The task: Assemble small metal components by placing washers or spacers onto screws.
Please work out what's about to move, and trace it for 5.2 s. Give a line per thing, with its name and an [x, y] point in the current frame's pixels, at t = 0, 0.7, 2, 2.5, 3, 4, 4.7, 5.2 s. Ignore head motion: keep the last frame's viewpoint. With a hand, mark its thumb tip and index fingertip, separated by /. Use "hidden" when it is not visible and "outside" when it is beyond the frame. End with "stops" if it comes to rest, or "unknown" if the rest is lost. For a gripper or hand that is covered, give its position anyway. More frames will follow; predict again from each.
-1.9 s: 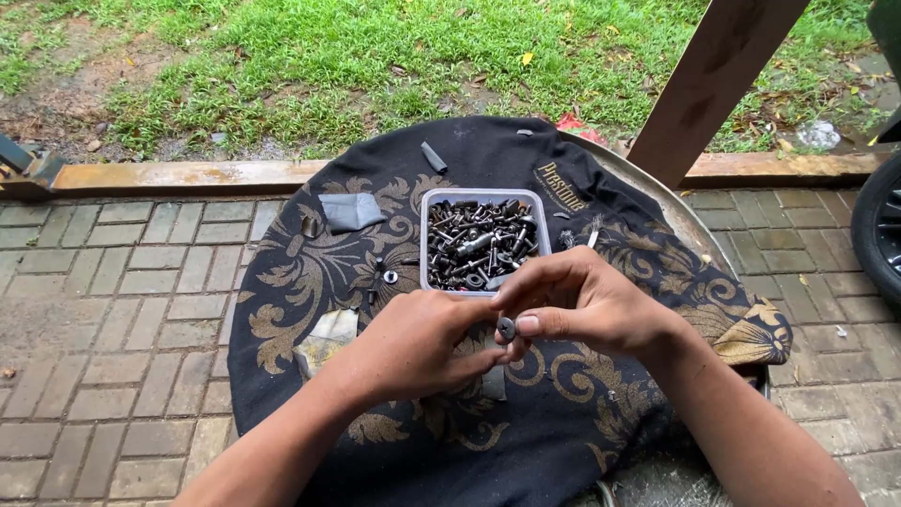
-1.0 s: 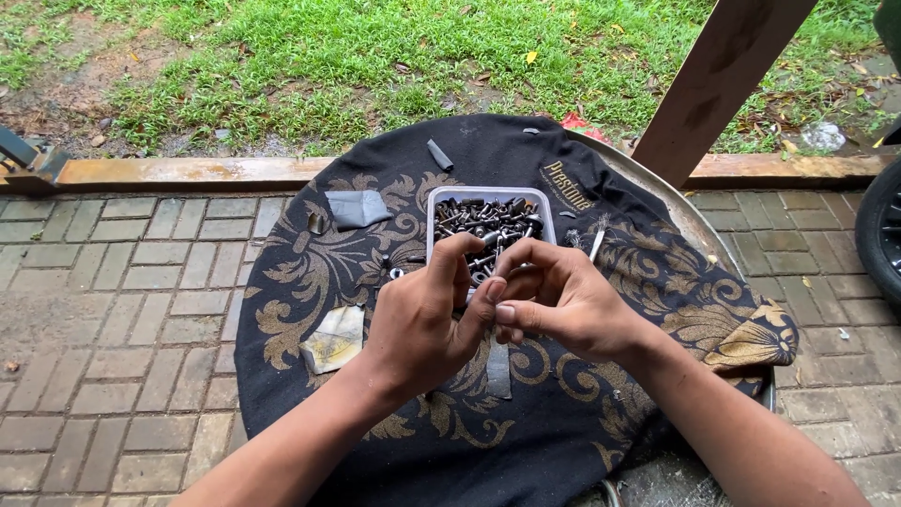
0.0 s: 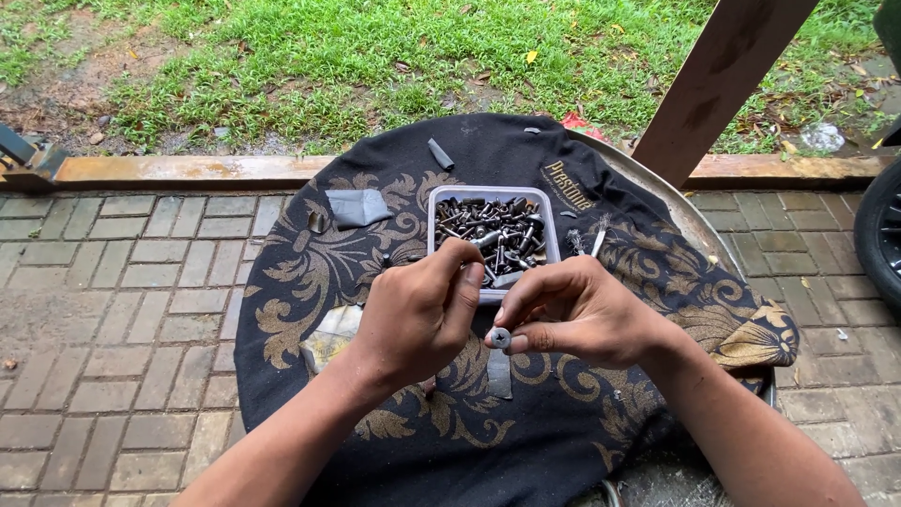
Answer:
small grey metal washer: [500, 338] hidden hidden hidden hidden hidden [522, 336] [532, 317]
left hand: [475, 268]/[480, 268] [477, 372]/[484, 343] [487, 375]/[473, 340] [478, 368]/[484, 336] [486, 378]/[469, 343] [480, 370]/[483, 338] [522, 390]/[491, 337] [495, 397]/[492, 334]
right hand: [506, 346]/[495, 330] [528, 370]/[506, 371] [505, 366]/[498, 363] [506, 347]/[488, 343] [508, 363]/[499, 362] [524, 340]/[514, 339] [533, 335]/[535, 316] [539, 312]/[541, 294]

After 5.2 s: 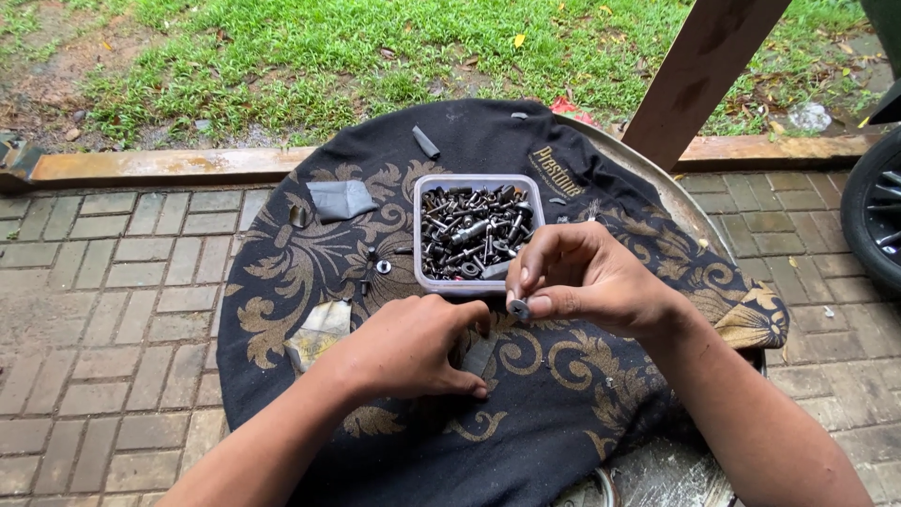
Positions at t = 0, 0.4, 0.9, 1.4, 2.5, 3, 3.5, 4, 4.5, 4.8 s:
left hand: [485, 391]/[481, 327] [472, 390]/[471, 334] [462, 380]/[471, 336] [464, 382]/[465, 338] [471, 377]/[467, 345] [475, 366]/[474, 339] [470, 367]/[468, 337] [469, 377]/[475, 334] stops
right hand: [526, 305]/[528, 286] [498, 364]/[491, 354] [487, 361]/[482, 363] [488, 351]/[481, 347] [496, 353]/[486, 357] [478, 380]/[472, 383] [483, 375]/[465, 377] [482, 359]/[472, 364] [486, 355]/[475, 356] [476, 357]/[470, 360]

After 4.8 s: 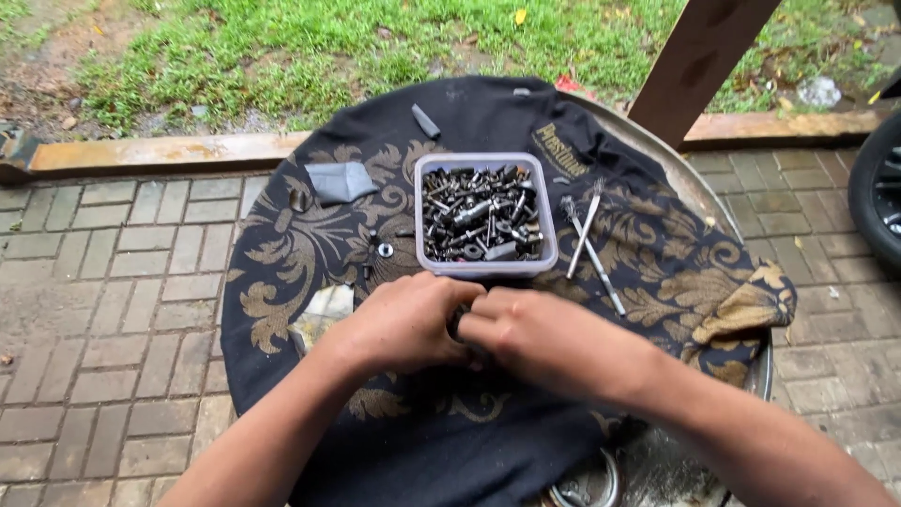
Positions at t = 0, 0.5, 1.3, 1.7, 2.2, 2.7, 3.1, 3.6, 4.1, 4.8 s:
right hand: [483, 340]/[478, 343] [498, 329]/[482, 334] [499, 333]/[487, 340] [497, 358]/[482, 358] [486, 369]/[473, 371] [480, 369]/[471, 371] [488, 353]/[485, 354] [483, 333]/[484, 343] [475, 350]/[481, 363] [498, 336]/[497, 335]

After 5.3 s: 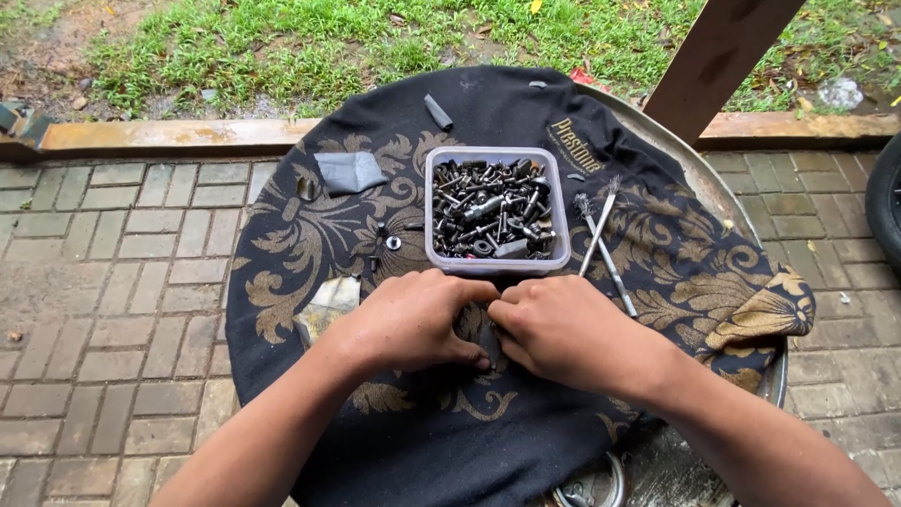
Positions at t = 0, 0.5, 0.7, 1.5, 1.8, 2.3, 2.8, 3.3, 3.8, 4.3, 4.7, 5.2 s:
right hand: [505, 341]/[521, 332] [501, 351]/[503, 342] [507, 343]/[512, 325] [509, 344]/[508, 328] [509, 344]/[511, 330] [511, 343]/[512, 329] [509, 340]/[509, 333] [504, 357]/[504, 345] [499, 366]/[497, 359] [499, 365]/[506, 353] [510, 346]/[513, 333] [506, 365]/[500, 354]

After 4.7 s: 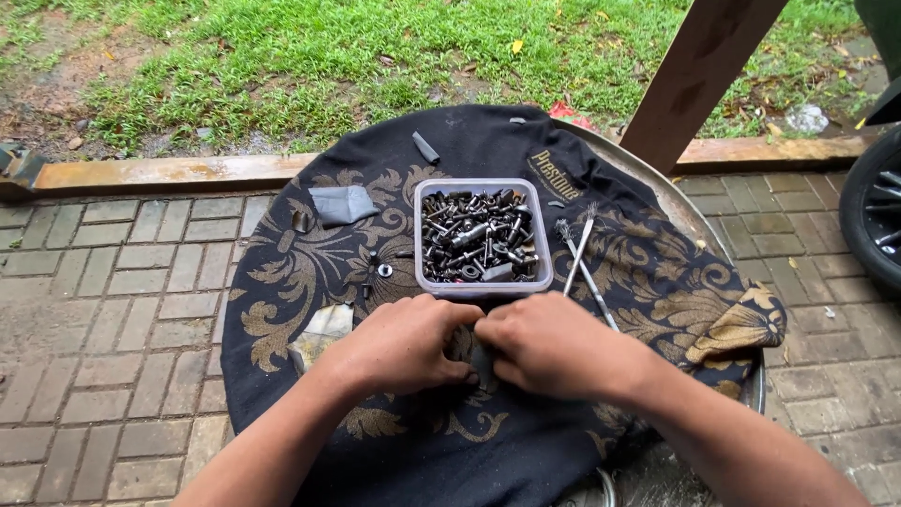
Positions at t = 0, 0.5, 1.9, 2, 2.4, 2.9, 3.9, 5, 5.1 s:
right hand: [501, 363]/[503, 350] [497, 381]/[491, 371] [483, 367]/[478, 384] [481, 373]/[469, 389] [486, 357]/[474, 378] [505, 355]/[500, 346] [499, 369]/[500, 351] [491, 358]/[496, 363] [494, 354]/[501, 355]

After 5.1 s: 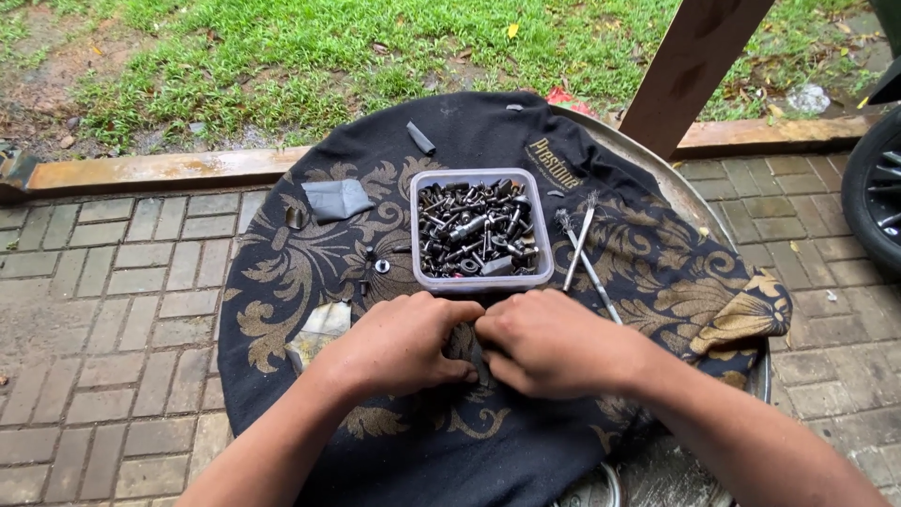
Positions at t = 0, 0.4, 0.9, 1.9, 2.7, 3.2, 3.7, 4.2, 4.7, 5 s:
small grey metal washer: hidden hidden hidden hidden [487, 321] [516, 307] [502, 287] [499, 297] [499, 303] hidden
left hand: [471, 373]/[483, 322] [470, 373]/[482, 322] [474, 373]/[482, 329] [477, 328]/[485, 314] [502, 326]/[472, 327] [472, 275]/[484, 297] [497, 294]/[490, 282] [494, 300]/[498, 294] [490, 297]/[498, 291] [503, 479]/[449, 484]
right hand: [492, 353]/[499, 353] [497, 364]/[505, 352] [489, 375]/[491, 361] [492, 303]/[485, 319] [496, 308]/[484, 322] [516, 292]/[498, 302] [506, 280]/[486, 285] [501, 287]/[481, 291] [503, 295]/[488, 301] [489, 359]/[510, 360]

